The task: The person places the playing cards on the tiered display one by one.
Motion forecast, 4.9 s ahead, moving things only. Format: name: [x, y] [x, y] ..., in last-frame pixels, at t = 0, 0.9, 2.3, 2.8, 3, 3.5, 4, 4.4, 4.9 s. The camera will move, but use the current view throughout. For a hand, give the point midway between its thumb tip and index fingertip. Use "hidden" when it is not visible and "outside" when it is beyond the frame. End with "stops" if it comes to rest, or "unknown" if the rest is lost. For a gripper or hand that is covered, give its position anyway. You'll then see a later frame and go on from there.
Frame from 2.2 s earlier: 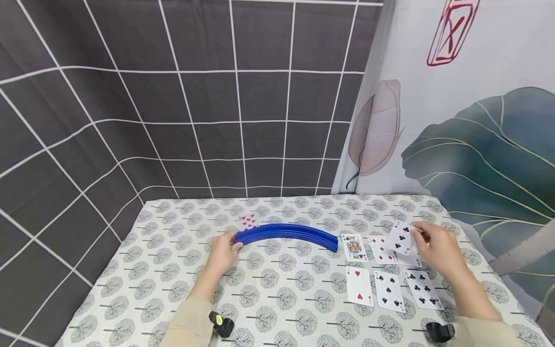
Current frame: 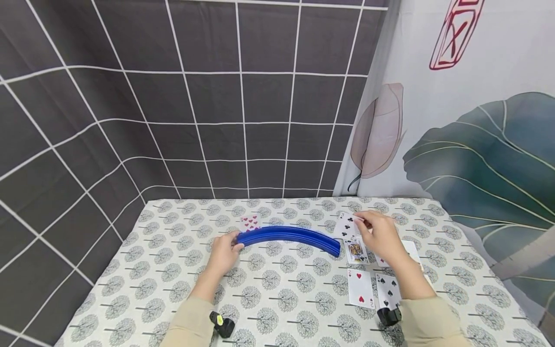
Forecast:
black clubs number card: [346, 227] [327, 227] [298, 226] [288, 226] [283, 227] [274, 229] [266, 228] [259, 229] [256, 230]
right hand: [360, 219] [339, 220] [311, 220] [299, 222] [294, 222] [284, 224] [275, 223] [269, 224] [265, 224]

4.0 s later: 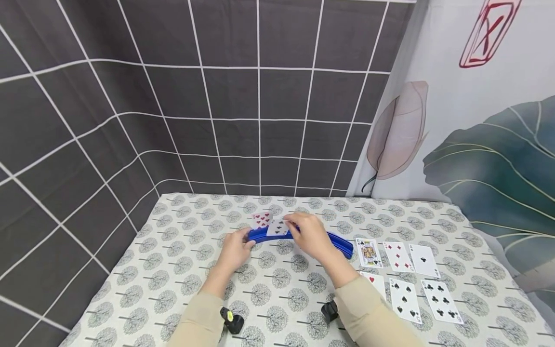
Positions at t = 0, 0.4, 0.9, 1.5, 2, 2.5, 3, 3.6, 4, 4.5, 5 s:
black clubs number card: [277, 227] [270, 227] [267, 228] [263, 229] stops
right hand: [288, 222] [281, 223] [277, 223] [273, 224] [280, 229] [293, 227] [307, 224] [323, 224] [333, 225] [348, 227] [362, 226]

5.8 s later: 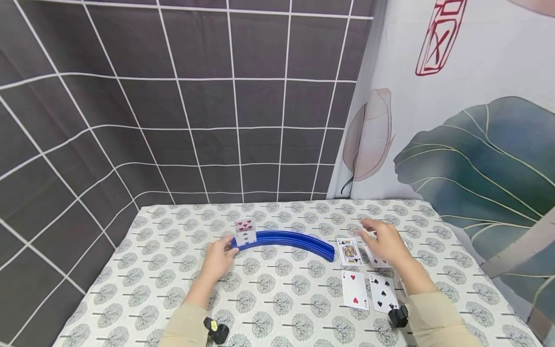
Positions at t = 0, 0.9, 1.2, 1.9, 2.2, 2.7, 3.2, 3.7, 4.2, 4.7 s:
ace of clubs card: [397, 254] [397, 254] [397, 254] [397, 254] [397, 254] [398, 251] [398, 250] [399, 244] [397, 233] [388, 226]
right hand: [365, 227] [384, 230] [389, 232] [399, 243] [400, 247] [405, 247] [407, 243] [410, 232] [413, 223] [405, 219]

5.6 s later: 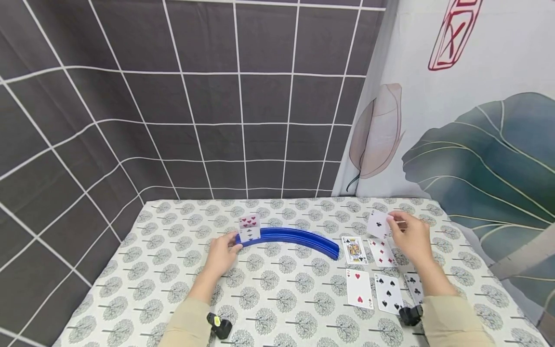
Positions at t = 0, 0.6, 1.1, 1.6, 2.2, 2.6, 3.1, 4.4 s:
ace of clubs card: [379, 225] [366, 220] [358, 218] [349, 219] [340, 218] [332, 217] [325, 217] [302, 216]
right hand: [395, 217] [382, 212] [372, 212] [363, 211] [352, 212] [345, 211] [337, 209] [314, 210]

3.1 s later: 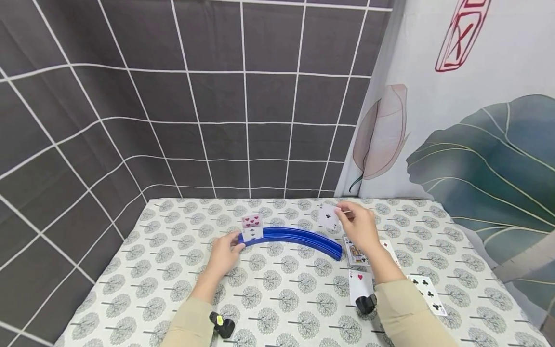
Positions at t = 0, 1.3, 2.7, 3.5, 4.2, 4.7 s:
ace of clubs card: [329, 217] [306, 216] [286, 219] [280, 220] stops
right hand: [340, 209] [317, 210] [296, 213] [289, 215] [290, 216] [303, 218]

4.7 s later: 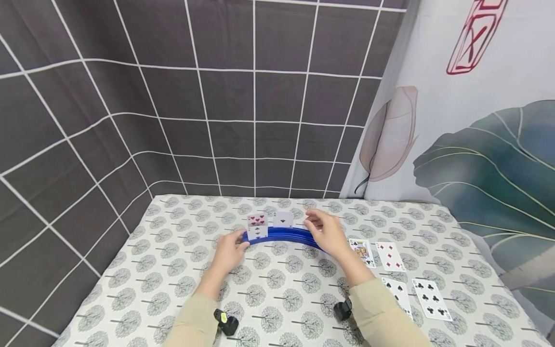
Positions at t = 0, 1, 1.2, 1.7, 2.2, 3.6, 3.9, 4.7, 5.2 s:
right hand: [309, 219] [323, 224] [326, 225] [336, 228] [343, 231] [365, 240] [369, 242] [381, 248] [390, 254]

